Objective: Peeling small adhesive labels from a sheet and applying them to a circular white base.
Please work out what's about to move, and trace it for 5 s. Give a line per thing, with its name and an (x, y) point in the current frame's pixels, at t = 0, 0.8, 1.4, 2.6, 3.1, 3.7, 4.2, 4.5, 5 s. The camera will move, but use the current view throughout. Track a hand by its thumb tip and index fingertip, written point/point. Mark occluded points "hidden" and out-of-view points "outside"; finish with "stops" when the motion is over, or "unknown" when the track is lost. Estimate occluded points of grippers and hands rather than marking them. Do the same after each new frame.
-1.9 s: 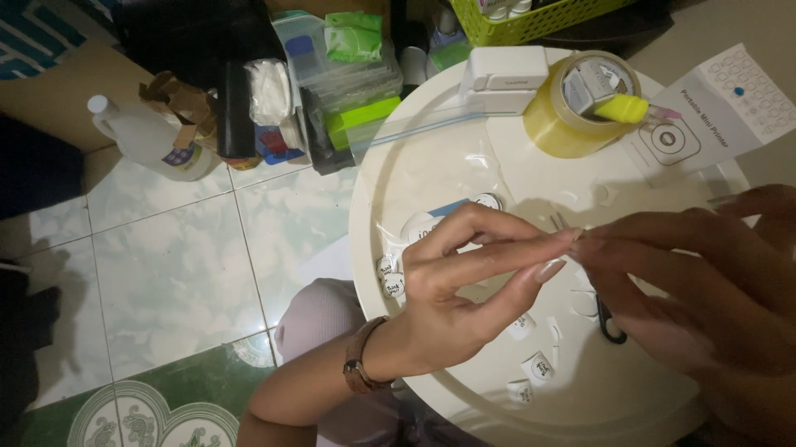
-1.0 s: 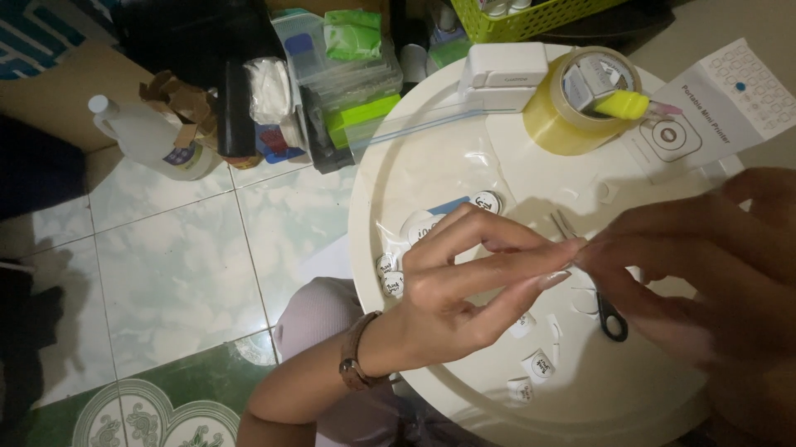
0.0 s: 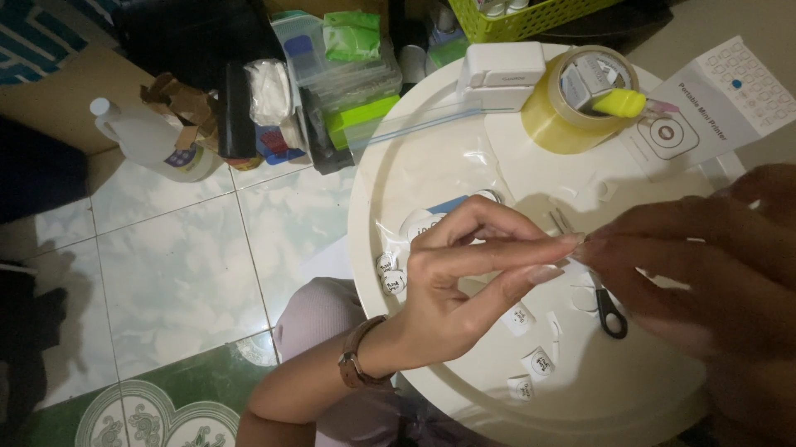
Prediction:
round white sticker: (572, 253) (568, 252) (567, 249) (565, 260) (565, 266) (520, 250) (532, 252) (561, 253) (562, 256)
left hand: (546, 265)/(563, 241) (542, 261)/(558, 237) (542, 260)/(551, 241) (538, 271)/(552, 249) (535, 267)/(552, 253) (540, 261)/(534, 222) (519, 233)/(517, 221) (510, 236)/(515, 223) (520, 254)/(522, 250)
right hand: (596, 221)/(601, 246) (616, 274)/(583, 246) (598, 270)/(577, 251) (591, 246)/(586, 249) (578, 251)/(589, 256) (558, 243)/(559, 237) (543, 231)/(555, 222) (568, 230)/(566, 215) (557, 234)/(549, 227)

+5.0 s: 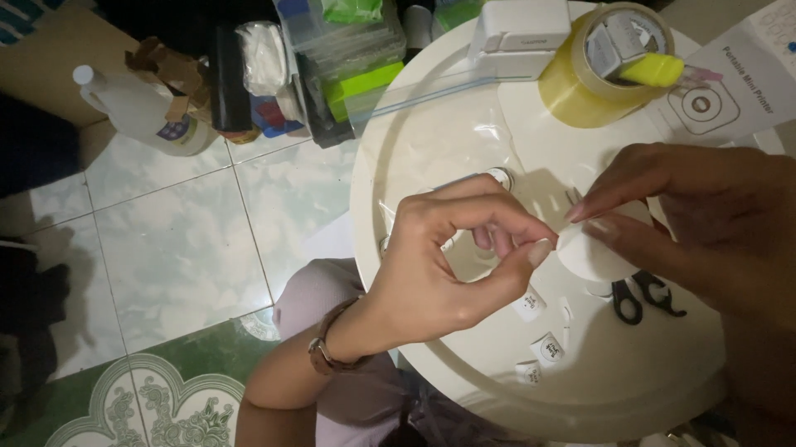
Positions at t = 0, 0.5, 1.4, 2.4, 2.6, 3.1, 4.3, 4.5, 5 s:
round white sticker: (595, 251) (598, 254) (555, 244) (564, 241) (563, 241) (564, 240) (563, 241) (562, 240) (569, 242)
left hand: (546, 248)/(550, 244) (553, 257)/(555, 244) (534, 244)/(540, 226) (533, 249)/(551, 238) (532, 249)/(552, 238) (530, 245)/(553, 238) (526, 248)/(549, 241) (528, 249)/(548, 241) (535, 250)/(554, 247)
right hand: (587, 224)/(578, 216) (591, 229)/(580, 221) (579, 235)/(614, 248) (603, 258)/(586, 248) (605, 258)/(581, 247) (605, 261)/(583, 249) (605, 270)/(578, 256) (606, 275)/(573, 254) (609, 276)/(587, 263)

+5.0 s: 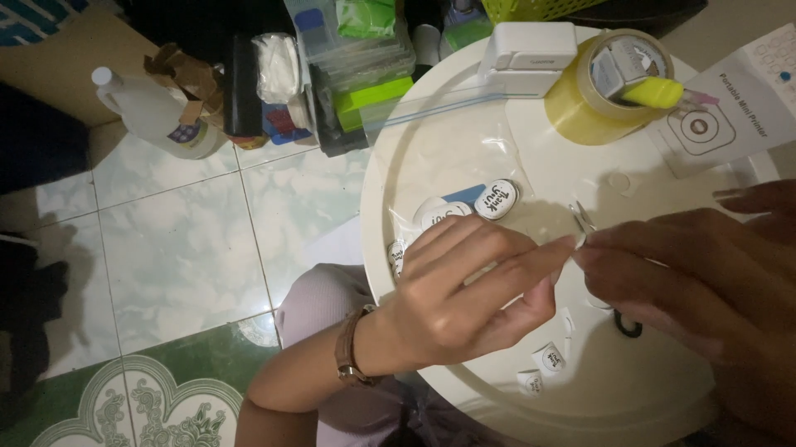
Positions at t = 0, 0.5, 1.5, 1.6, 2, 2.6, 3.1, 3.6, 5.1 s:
round white sticker: (578, 245) (579, 246) (583, 247) (585, 250) (589, 254) (586, 252) (588, 260) (585, 248) (559, 250)
left hand: (547, 251)/(565, 247) (547, 251)/(568, 248) (545, 260)/(569, 253) (546, 262)/(570, 253) (549, 264)/(574, 257) (541, 259)/(573, 256) (547, 269)/(572, 263) (547, 262)/(569, 258) (551, 243)/(554, 231)
right hand: (615, 278)/(595, 265) (640, 316)/(594, 266) (628, 277)/(600, 269) (635, 281)/(602, 268) (649, 293)/(603, 276) (636, 276)/(600, 266) (641, 289)/(596, 267) (634, 259)/(594, 254) (576, 236)/(592, 232)

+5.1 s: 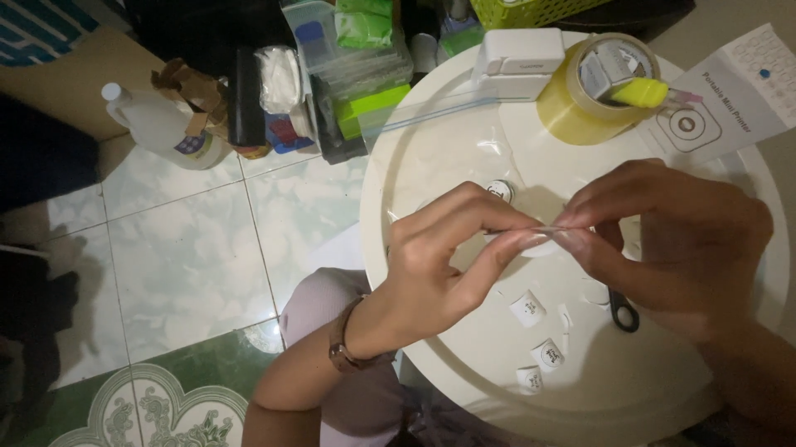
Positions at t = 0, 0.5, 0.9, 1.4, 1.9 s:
round white sticker: (542, 242) (511, 233) (516, 246) (515, 245) (508, 241)
left hand: (532, 234)/(535, 224) (526, 228)/(513, 232) (534, 236)/(508, 241) (535, 235)/(509, 236) (527, 231)/(502, 235)
right hand: (560, 230)/(574, 225) (569, 247)/(567, 236) (566, 243)/(564, 239) (565, 242)/(568, 236) (557, 240)/(559, 231)

